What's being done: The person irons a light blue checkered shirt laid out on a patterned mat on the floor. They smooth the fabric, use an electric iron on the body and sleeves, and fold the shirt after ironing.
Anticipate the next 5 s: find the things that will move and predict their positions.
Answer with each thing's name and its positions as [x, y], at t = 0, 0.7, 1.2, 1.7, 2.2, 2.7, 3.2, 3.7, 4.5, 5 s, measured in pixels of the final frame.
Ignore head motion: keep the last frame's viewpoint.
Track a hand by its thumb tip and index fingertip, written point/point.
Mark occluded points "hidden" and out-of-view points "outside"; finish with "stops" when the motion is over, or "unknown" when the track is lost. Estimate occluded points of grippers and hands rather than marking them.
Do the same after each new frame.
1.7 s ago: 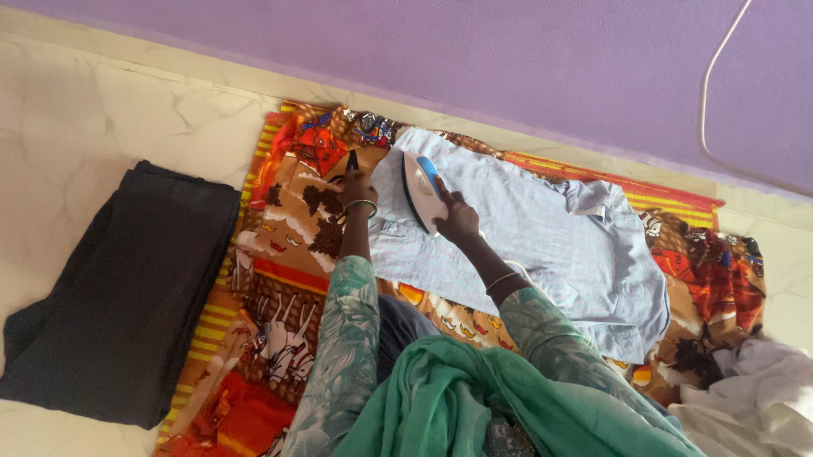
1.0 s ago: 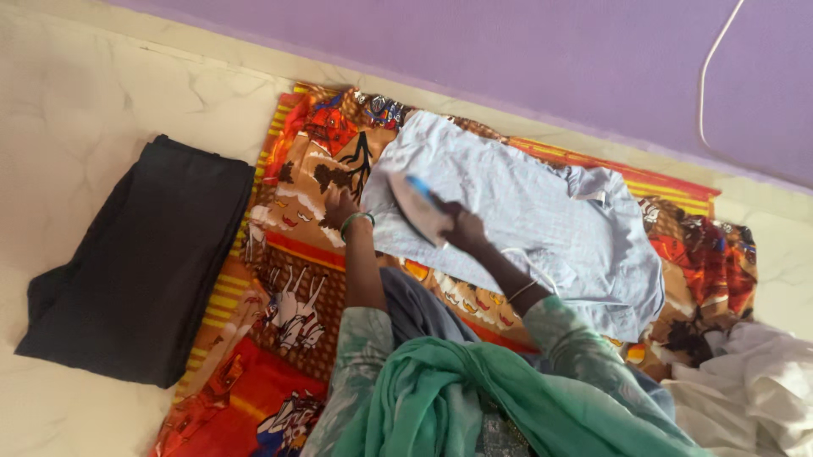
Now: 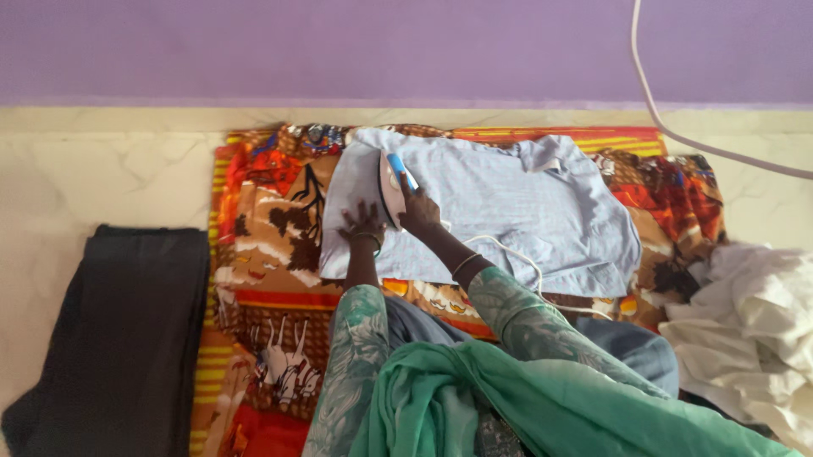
white and blue electric iron: [398, 188] [472, 188] [725, 196] [755, 214] [775, 226] [739, 252] [718, 247] stops
left hand: [387, 222]/[373, 198] [387, 227]/[363, 200] [387, 224]/[361, 194] [387, 220]/[359, 190] [380, 225]/[353, 194] unknown
right hand: [397, 218]/[404, 169] [449, 219]/[475, 174] [600, 245]/[619, 223] unknown

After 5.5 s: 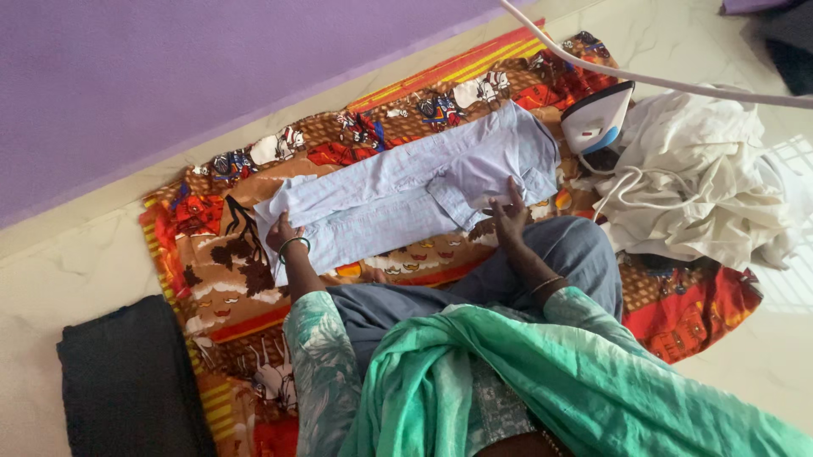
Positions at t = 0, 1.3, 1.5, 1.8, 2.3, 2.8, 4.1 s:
light blue checkered shirt: [413, 197] [421, 217] stops
left hand: [284, 206]/[286, 208] [324, 222]/[326, 211] [323, 216]/[313, 205] [273, 214]/[266, 207] [329, 218]/[317, 201] [300, 230]/[288, 220] [273, 229]/[263, 227]
right hand: [493, 199]/[512, 176] [508, 220]/[525, 199] [509, 223]/[526, 202] [510, 226]/[525, 206] [516, 226]/[531, 207] stops

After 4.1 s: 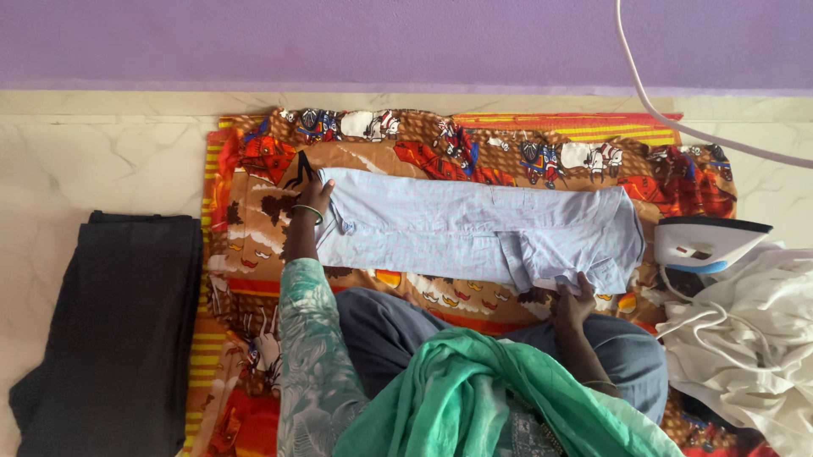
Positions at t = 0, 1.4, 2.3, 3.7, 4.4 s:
light blue checkered shirt: [479, 231] [462, 212] [453, 208] [448, 212] [445, 211]
left hand: [337, 176]/[327, 170] [413, 218]/[402, 206] [454, 221]/[452, 210] [481, 200]/[475, 178] [482, 206]/[478, 184]
right hand: [560, 277]/[580, 264] [535, 248]/[562, 221] [597, 255]/[608, 245] [584, 183]/[594, 171] [548, 198]/[572, 178]

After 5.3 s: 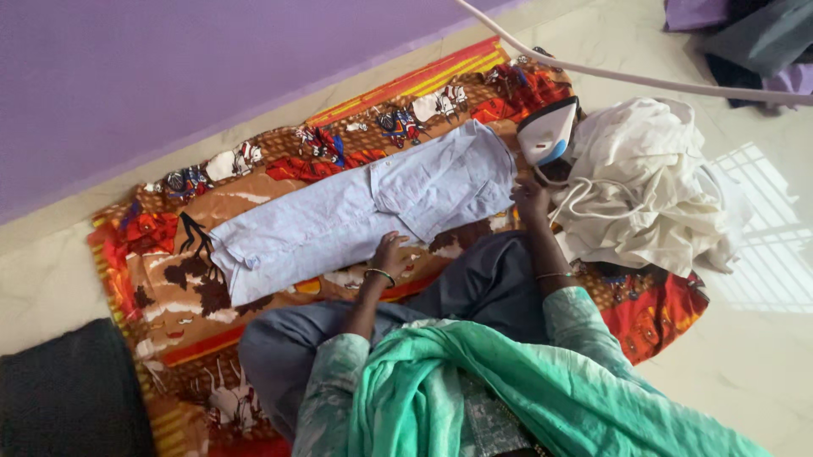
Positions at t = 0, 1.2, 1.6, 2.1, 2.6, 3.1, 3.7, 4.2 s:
light blue checkered shirt: [368, 212] [396, 219] [401, 221] stops
left hand: [414, 257]/[408, 234] [364, 282]/[349, 266] [349, 262]/[324, 260] [266, 255]/[237, 264] [266, 259]/[242, 256] [281, 254]/[257, 226] [265, 248]/[250, 249] [264, 238]/[263, 255]
right hand: [513, 187]/[513, 185] [500, 221]/[500, 212] [501, 223]/[500, 216] [502, 228]/[502, 220] [507, 230]/[507, 222] [506, 229]/[506, 222] [503, 227]/[505, 220] [499, 226]/[501, 220]

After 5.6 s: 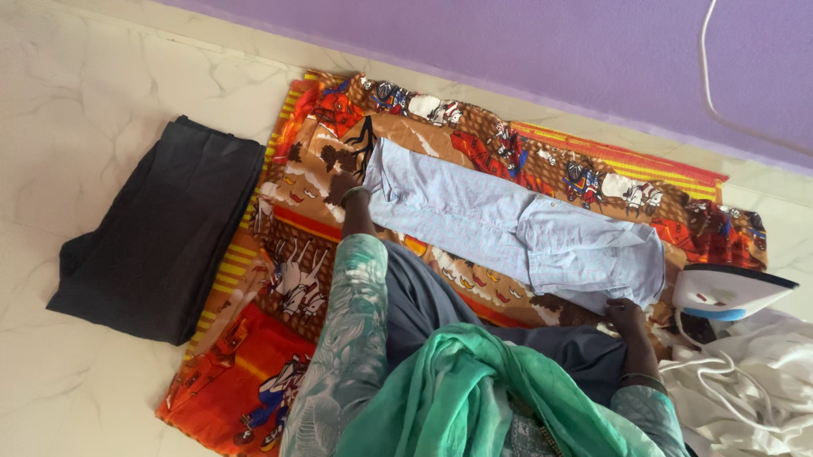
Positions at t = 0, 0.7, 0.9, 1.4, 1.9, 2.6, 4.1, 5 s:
light blue checkered shirt: [512, 228] [511, 223] [509, 222] [496, 218] [505, 217] [502, 215] stops
left hand: [374, 177]/[359, 166] [420, 190]/[400, 159] [418, 193]/[399, 159] [442, 214]/[434, 181] [452, 238]/[447, 209] [455, 241]/[453, 213] [531, 254]/[532, 238] [508, 251]/[518, 226]
right hand: [601, 301]/[604, 296] [602, 298]/[606, 293] [600, 296]/[604, 292] [595, 284]/[602, 281] [605, 294]/[608, 283] [526, 274]/[539, 267] [634, 288]/[661, 272] [627, 284]/[639, 268]

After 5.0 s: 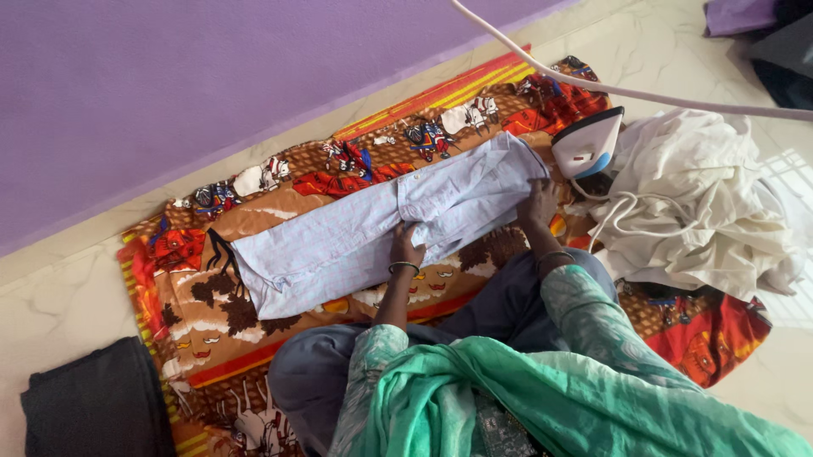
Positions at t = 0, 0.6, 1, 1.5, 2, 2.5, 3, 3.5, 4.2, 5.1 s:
white and blue electric iron: [587, 145] [587, 145] [587, 145] [575, 140] [579, 149] [447, 195] [478, 179] [484, 173] [484, 176] [506, 170]
left hand: [426, 243]/[416, 219] [358, 270]/[342, 247] [333, 283]/[311, 256] [321, 277]/[291, 265] [339, 281]/[317, 252] [355, 286]/[324, 244] [356, 282]/[319, 242] [354, 277]/[316, 239] [378, 215]/[370, 198] [412, 219]/[400, 194]
right hand: [525, 196]/[522, 178] [473, 226]/[479, 187] [432, 249]/[426, 217] [565, 160]/[613, 151] [570, 134]/[584, 137] [440, 184]/[446, 150] [470, 171]/[482, 140] [480, 168]/[492, 138] [484, 185]/[487, 140] [508, 171]/[514, 137]

